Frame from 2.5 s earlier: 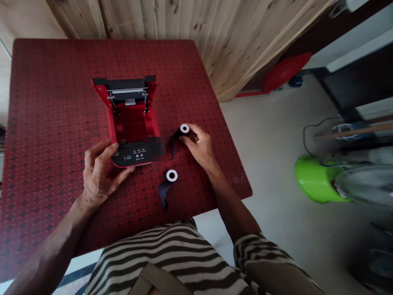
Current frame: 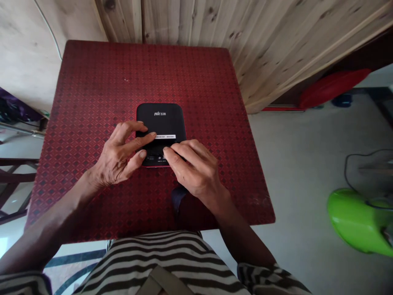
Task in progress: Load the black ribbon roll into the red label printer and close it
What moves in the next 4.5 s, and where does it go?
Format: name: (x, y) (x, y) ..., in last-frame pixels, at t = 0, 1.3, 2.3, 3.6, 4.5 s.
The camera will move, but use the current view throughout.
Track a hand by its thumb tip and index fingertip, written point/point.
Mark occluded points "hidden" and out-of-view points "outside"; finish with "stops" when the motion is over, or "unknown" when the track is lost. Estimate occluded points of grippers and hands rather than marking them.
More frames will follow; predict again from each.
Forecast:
black ribbon roll with white core: hidden hidden (159, 133) (216, 139) (209, 147)
left hand: (143, 153)/(157, 136) (147, 168)/(140, 148) (147, 166)/(142, 150) (149, 167)/(144, 147) (149, 168)/(144, 147)
right hand: (171, 155)/(160, 154) (185, 142)/(176, 143) (187, 141)/(180, 139) (212, 146)/(215, 137) (187, 185)/(182, 176)

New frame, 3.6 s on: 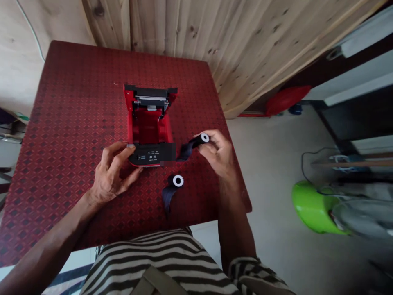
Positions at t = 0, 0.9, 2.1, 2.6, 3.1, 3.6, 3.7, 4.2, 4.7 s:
black ribbon roll with white core: (201, 140) (195, 147) stops
black ribbon roll with white core: (176, 181) (176, 181) (149, 135) stops
left hand: (141, 167)/(136, 147) (141, 168)/(136, 147) (140, 169)/(135, 148) (132, 105)/(119, 65) (138, 148)/(145, 129) (147, 175)/(147, 137) (148, 177)/(147, 138) (143, 171)/(136, 142) (137, 167)/(136, 150)
right hand: (198, 146)/(200, 138) (177, 184)/(172, 174) (158, 132)/(146, 135) (157, 144)/(149, 148) (162, 153)/(152, 153) (160, 153)/(151, 154) (160, 153)/(150, 154) (176, 164)/(179, 153) (169, 166)/(176, 147)

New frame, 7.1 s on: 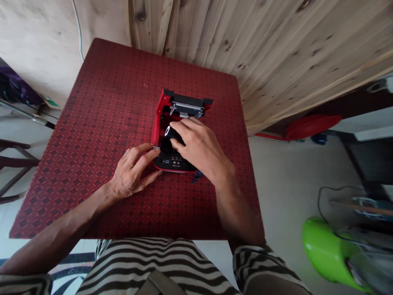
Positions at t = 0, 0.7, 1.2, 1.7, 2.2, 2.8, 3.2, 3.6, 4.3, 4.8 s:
black ribbon roll with white core: (218, 159) (218, 159) (218, 159) (212, 159) (175, 136) (170, 136) (176, 138) stops
black ribbon roll with white core: (173, 134) (185, 196) (180, 193) stops
left hand: (158, 170)/(161, 150) (160, 169)/(160, 149) (160, 169)/(162, 148) (159, 167)/(164, 147) (159, 170)/(161, 149) (158, 169)/(161, 149) (167, 138)/(162, 100) (176, 112)/(180, 95) (166, 169)/(174, 141) (163, 171)/(166, 146)
right hand: (175, 136)/(167, 128) (178, 200)/(183, 191) (180, 206)/(187, 185) (208, 162)/(211, 153) (185, 137)/(173, 134) (176, 136)/(168, 137) (178, 155)/(173, 157) (183, 156)/(175, 160) (184, 165)/(176, 163) (208, 160)/(204, 154)

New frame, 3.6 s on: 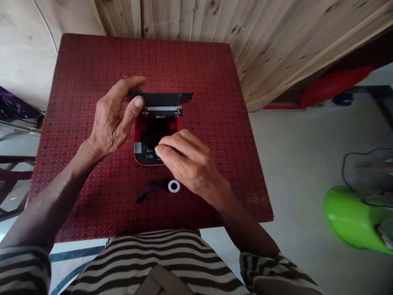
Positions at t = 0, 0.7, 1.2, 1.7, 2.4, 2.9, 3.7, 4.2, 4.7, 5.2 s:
black ribbon roll with white core: (158, 131) (158, 131) (158, 131) (158, 131) (158, 131) (155, 128) (153, 127) (210, 141) stops
black ribbon roll with white core: (173, 186) (173, 186) (173, 186) (173, 186) (173, 186) (173, 186) (173, 186) (173, 186) (173, 186) (180, 150)
left hand: (144, 104)/(148, 83) (148, 167)/(154, 135) (148, 168)/(144, 142) (146, 167)/(141, 147) stops
right hand: (164, 149)/(157, 155) (167, 158)/(159, 158) (193, 149)/(186, 144) (184, 147)/(176, 143) (187, 145)/(180, 139) (155, 122)/(149, 125) (162, 128)/(153, 123) (203, 144)/(209, 136) (183, 186)/(185, 175) (178, 163)/(170, 150)

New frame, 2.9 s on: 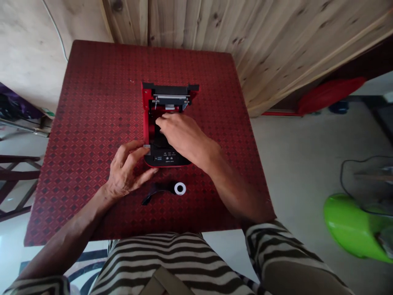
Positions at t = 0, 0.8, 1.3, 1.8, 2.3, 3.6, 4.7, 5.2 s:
red label printer with black lid: (168, 128) (169, 127) (167, 127) (168, 126) (166, 129) (168, 127) (169, 136) (169, 137)
black ribbon roll with white core: (161, 130) (163, 129) (215, 144) stops
black ribbon roll with white core: (178, 188) (178, 188) (178, 188) (178, 188) (189, 152) (163, 136) hidden hidden
left hand: (156, 167)/(149, 148) (156, 168)/(150, 148) (156, 167)/(151, 147) (156, 167)/(151, 147) (155, 168)/(151, 148) (151, 169)/(144, 142) (153, 153)/(165, 139) (159, 170)/(163, 139)
right hand: (162, 125)/(156, 128) (170, 131)/(161, 126) (208, 147)/(214, 139) (189, 188)/(191, 177) (187, 165)/(180, 152) (184, 141)/(158, 132) (176, 163)/(177, 165) (177, 172)/(182, 162)

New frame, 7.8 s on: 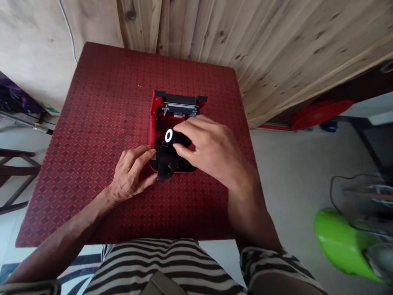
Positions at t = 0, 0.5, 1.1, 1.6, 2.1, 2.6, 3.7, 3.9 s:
black ribbon roll with white core: (216, 153) (216, 153) (216, 153) (214, 146) (167, 138) (168, 140) hidden hidden
black ribbon roll with white core: (175, 138) (207, 184) (202, 184) (202, 184) (202, 184) (202, 184) hidden hidden
left hand: (158, 172)/(155, 150) (158, 171)/(156, 149) (159, 171)/(157, 149) (158, 172)/(156, 150) (157, 173)/(155, 151) (157, 174)/(155, 150) (163, 142)/(171, 138) (163, 155)/(172, 145)
right hand: (180, 141)/(175, 136) (206, 190)/(202, 177) (218, 162)/(222, 149) (212, 153)/(208, 141) (176, 138)/(167, 140) (175, 138)/(163, 141) (175, 164)/(168, 166) (173, 163)/(169, 165)

